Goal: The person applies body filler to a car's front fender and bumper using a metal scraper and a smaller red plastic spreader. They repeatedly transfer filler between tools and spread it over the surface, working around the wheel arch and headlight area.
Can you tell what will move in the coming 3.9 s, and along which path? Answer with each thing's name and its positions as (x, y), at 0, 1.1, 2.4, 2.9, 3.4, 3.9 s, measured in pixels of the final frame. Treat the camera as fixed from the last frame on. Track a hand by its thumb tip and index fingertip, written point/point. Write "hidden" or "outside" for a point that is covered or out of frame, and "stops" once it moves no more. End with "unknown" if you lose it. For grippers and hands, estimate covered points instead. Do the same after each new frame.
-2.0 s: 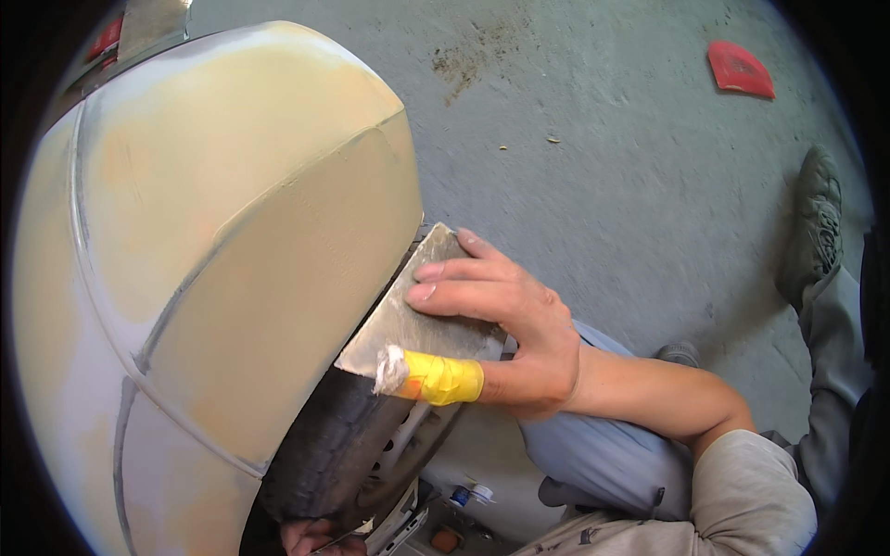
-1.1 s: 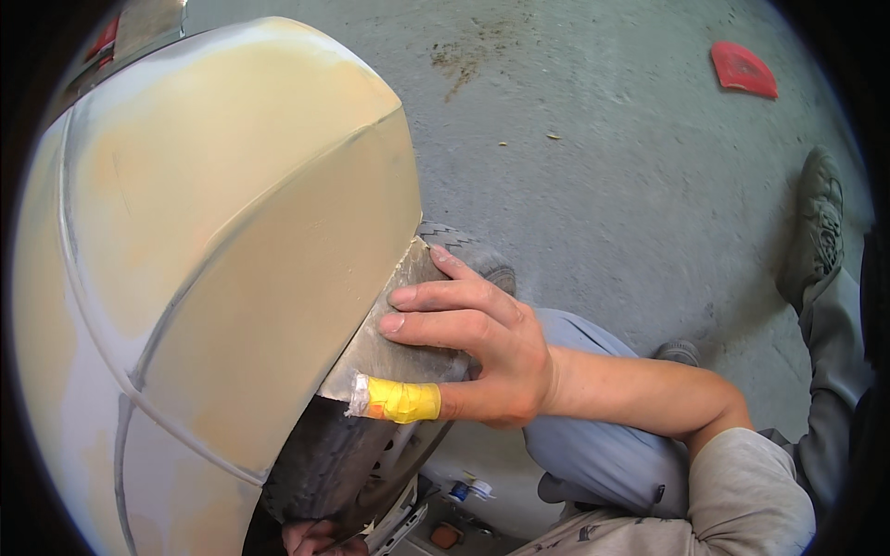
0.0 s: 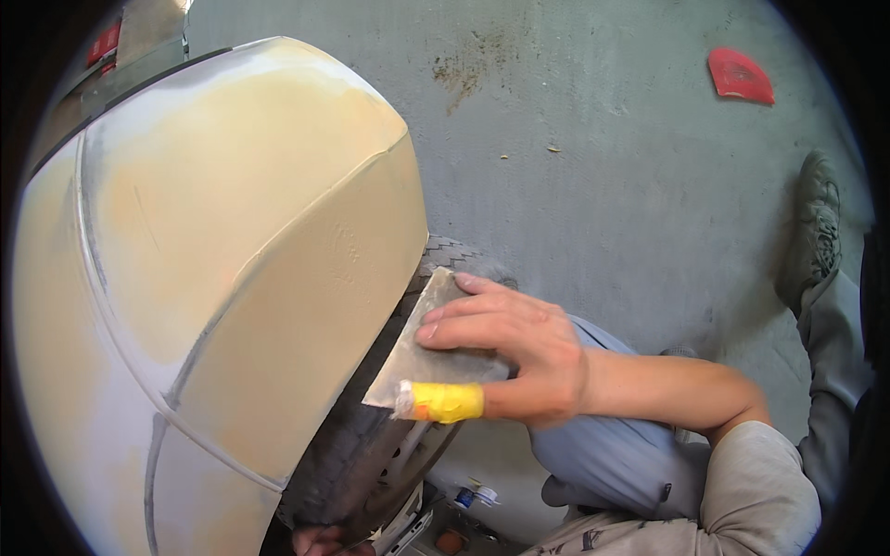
wide silver metal scraper: (428, 354) (348, 241) (268, 37) (348, 202) (394, 329) (294, 37)
right hand: (457, 396)/(415, 393) (412, 287)/(329, 293) (343, 17)/(211, 36) (398, 194)/(277, 214) (428, 379)/(381, 378) (350, 24)/(222, 19)

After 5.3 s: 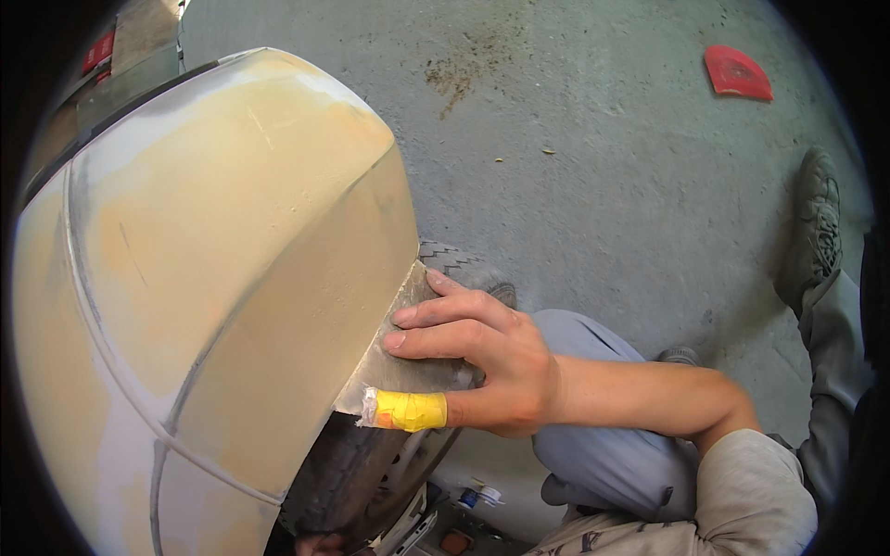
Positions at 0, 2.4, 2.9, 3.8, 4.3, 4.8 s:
wide silver metal scraper: (403, 361) (557, 189) (681, 134) (338, 18) (311, 73) (365, 254)
dark metal scraper with filler: hidden (341, 529) (507, 346) (572, 263) (591, 263) (594, 243)
left hand: outside/(335, 546) (320, 543)/(307, 520) (481, 394)/(488, 352) (547, 271)/(566, 267) (568, 266)/(588, 266) (572, 275)/(583, 270)
right hand: (432, 410)/(392, 401) (575, 213)/(544, 177) (733, 209)/(719, 187) (377, 12)/(337, 17) (353, 63)/(272, 68) (406, 296)/(323, 300)

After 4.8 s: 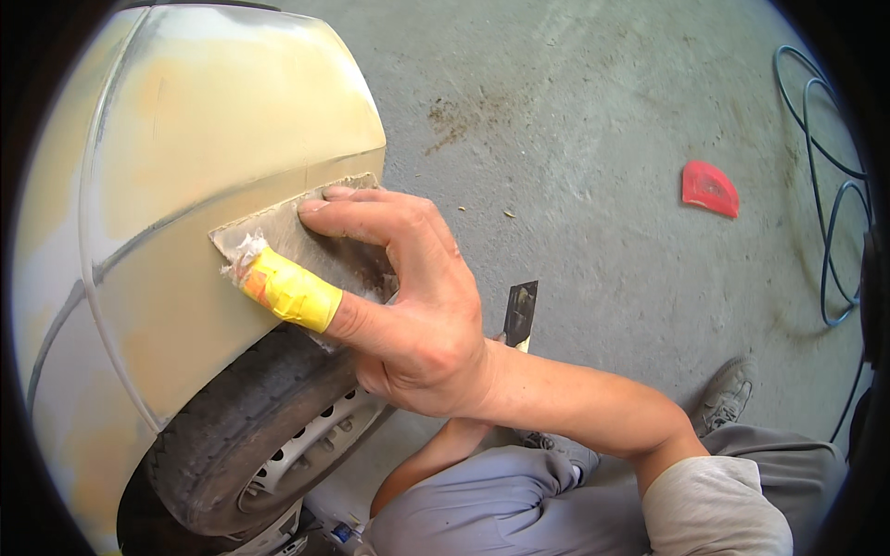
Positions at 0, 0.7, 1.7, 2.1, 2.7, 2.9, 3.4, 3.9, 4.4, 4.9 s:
wide silver metal scraper: (313, 253) (377, 354) (564, 306) (364, 98) (318, 148) (404, 198) (355, 72) (310, 235) (304, 32) (302, 220)
dark metal scraper with filler: (519, 320) (529, 310) (492, 273) (521, 304) (534, 347) (544, 359) (553, 317) (558, 309) (560, 323) (566, 294)
left hand: (489, 343)/(502, 341) (508, 315)/(525, 321) (470, 288)/(470, 267) (495, 308)/(501, 292) (506, 316)/(504, 295) (513, 318)/(519, 303) (531, 316)/(539, 307) (531, 336)/(528, 312) (539, 324)/(547, 314) (545, 339)/(546, 313)
right hand: (334, 304)/(264, 277) (399, 394)/(338, 380) (582, 339)/(541, 348) (438, 121)/(377, 94) (380, 169)/(307, 137) (428, 192)/(357, 158) (412, 90)/(363, 67) (356, 271)/(272, 246) (353, 38)/(307, 26) (361, 223)/(267, 196)

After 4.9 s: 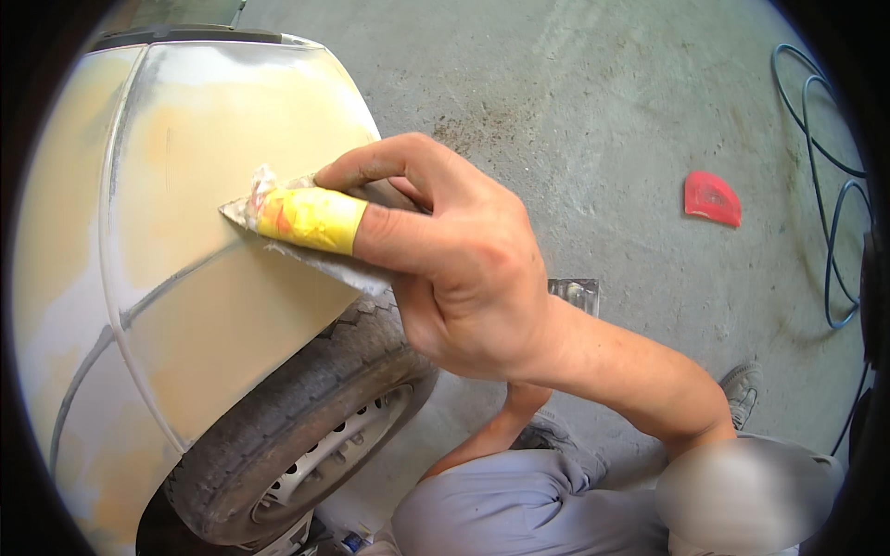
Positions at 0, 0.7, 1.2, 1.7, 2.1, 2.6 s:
wide silver metal scraper: (323, 239) (516, 335) (440, 106) (482, 275) (464, 224) (322, 280)
dark metal scraper with filler: (574, 303) (484, 271) (501, 312) (483, 331) (490, 348) (510, 347)
left hand: (555, 348)/(556, 322) (469, 300)/(495, 270) (485, 321)/(497, 300) (461, 317)/(482, 285) (471, 354)/(478, 328) (485, 351)/(494, 336)
right hand: (378, 241)/(290, 218) (555, 392)/(516, 375) (471, 127)/(443, 107) (509, 313)/(474, 293) (480, 284)/(456, 247) (331, 361)/(291, 324)

